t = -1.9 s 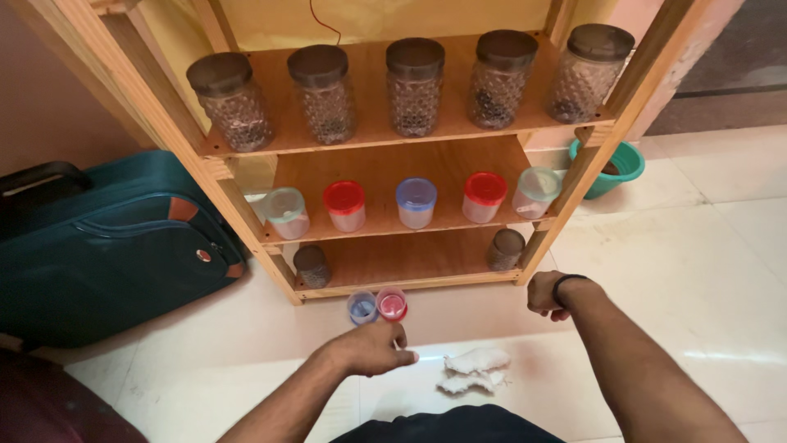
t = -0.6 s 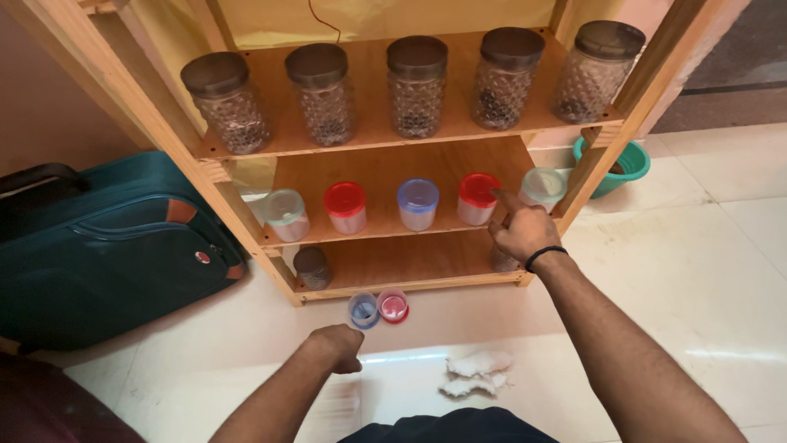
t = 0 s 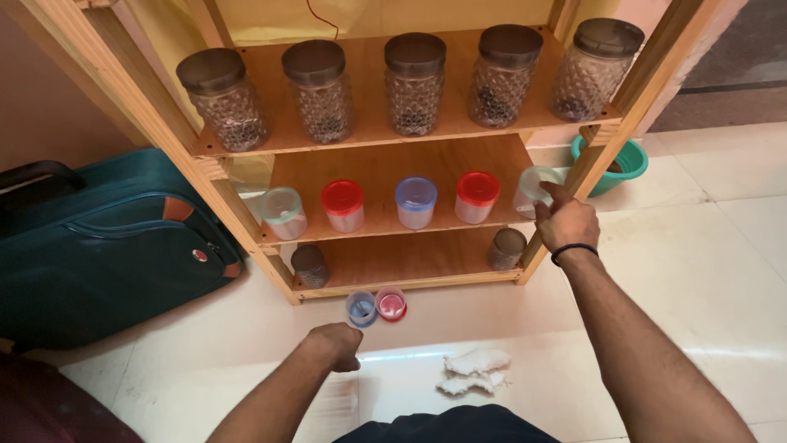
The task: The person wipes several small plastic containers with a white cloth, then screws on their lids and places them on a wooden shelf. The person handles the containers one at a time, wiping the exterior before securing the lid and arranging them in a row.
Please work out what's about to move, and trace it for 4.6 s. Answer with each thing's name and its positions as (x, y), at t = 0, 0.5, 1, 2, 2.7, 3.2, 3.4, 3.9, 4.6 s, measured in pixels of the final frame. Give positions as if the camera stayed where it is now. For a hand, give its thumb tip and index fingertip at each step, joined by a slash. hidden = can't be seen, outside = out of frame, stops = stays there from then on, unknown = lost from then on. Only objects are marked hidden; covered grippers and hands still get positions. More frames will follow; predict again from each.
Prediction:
clear plastic container: (390, 303) (390, 303) (390, 303) (390, 303) (408, 305) (429, 311) (435, 339) (432, 340) (383, 312)
left hand: (354, 367)/(350, 350) (355, 368)/(352, 351) (354, 360)/(354, 343) (389, 356)/(388, 337) (393, 331)/(404, 322) (394, 346)/(394, 331) (396, 352)/(396, 342) (405, 350)/(399, 327) (369, 288)/(386, 303)
right hand: (536, 206)/(543, 184) (528, 222)/(528, 222) (487, 299)/(486, 298) (445, 353)/(436, 345) (420, 323)/(422, 289) (437, 330)/(429, 300) (446, 354)/(426, 325) (435, 348)/(429, 305) (476, 373)/(457, 360)

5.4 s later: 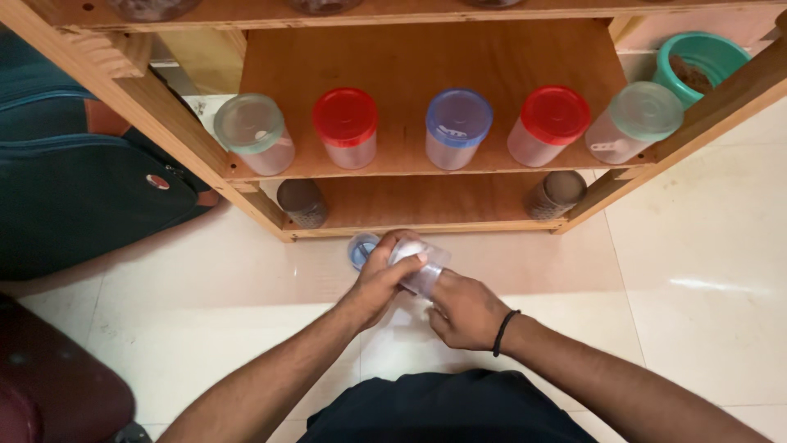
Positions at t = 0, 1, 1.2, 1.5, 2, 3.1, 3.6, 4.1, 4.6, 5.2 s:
clear plastic container: (419, 266) (431, 274) (433, 262) (425, 269) (421, 267) (379, 242) (384, 233) (387, 239) (408, 257) (411, 244)
red screw lid: (400, 268) (400, 268) (400, 268) (400, 268) (400, 268) (400, 268) (400, 268) (417, 307) (438, 268) (450, 264)
white cloth: (411, 256) (423, 277) (436, 277) (422, 268) (419, 267) (444, 292) (428, 358) stops
left hand: (420, 259)/(422, 243) (429, 244)/(441, 255) (428, 262)/(434, 237) (421, 237)/(436, 256) (415, 237)/(435, 258) (376, 237)/(365, 220) (379, 227)/(373, 220) (375, 232)/(378, 225) (399, 245)/(407, 235) (407, 264)/(412, 221)
right hand: (434, 317)/(408, 283) (444, 308)/(424, 288) (431, 299)/(416, 280) (449, 301)/(422, 281) (448, 296)/(421, 281) (440, 295)/(432, 282) (435, 320)/(416, 300) (438, 307)/(432, 289) (439, 273)/(435, 232) (437, 279)/(439, 232)

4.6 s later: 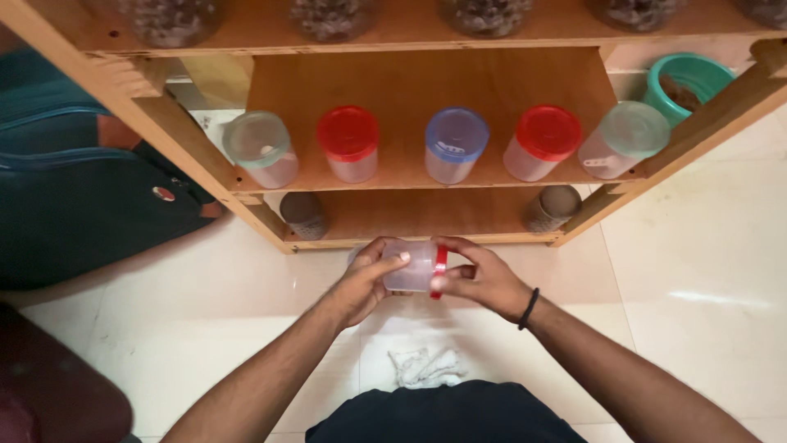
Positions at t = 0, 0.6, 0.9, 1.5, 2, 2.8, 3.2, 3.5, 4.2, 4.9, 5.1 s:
red screw lid: (439, 272) (446, 270) (445, 266) (450, 267) (447, 265) (438, 280) (446, 267) (453, 264) (451, 267) (440, 283) (453, 253)
left hand: (400, 253)/(407, 244) (408, 272)/(412, 231) (402, 274)/(417, 238) (401, 279)/(420, 242) (411, 255)/(414, 234) (403, 233)/(423, 251) (399, 239)/(414, 243) (412, 249)/(414, 233) (399, 241)/(413, 240) (404, 237)/(421, 245) (412, 251)/(412, 228)
right hand: (439, 281)/(434, 241) (437, 286)/(438, 241) (436, 299)/(442, 239) (433, 291)/(438, 242) (428, 295)/(436, 244) (442, 305)/(421, 288) (439, 302)/(432, 254) (438, 293)/(442, 241) (439, 295)/(439, 243) (442, 305)/(423, 275) (441, 279)/(443, 231)

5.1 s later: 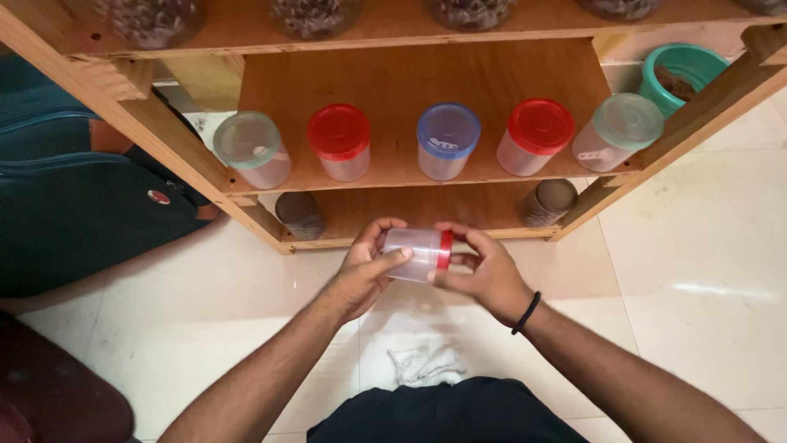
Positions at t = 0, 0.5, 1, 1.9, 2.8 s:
clear plastic container: (412, 255) (411, 258) (409, 263) (409, 270) (415, 301)
red screw lid: (444, 251) (443, 265) (441, 273) (439, 275) (434, 288)
left hand: (404, 250)/(405, 227) (407, 248)/(409, 229) (405, 248)/(416, 236) (404, 240)/(421, 243) (430, 333)/(419, 281)
right hand: (433, 277)/(435, 229) (432, 292)/(434, 236) (436, 297)/(431, 240) (434, 304)/(431, 240) (428, 312)/(428, 270)

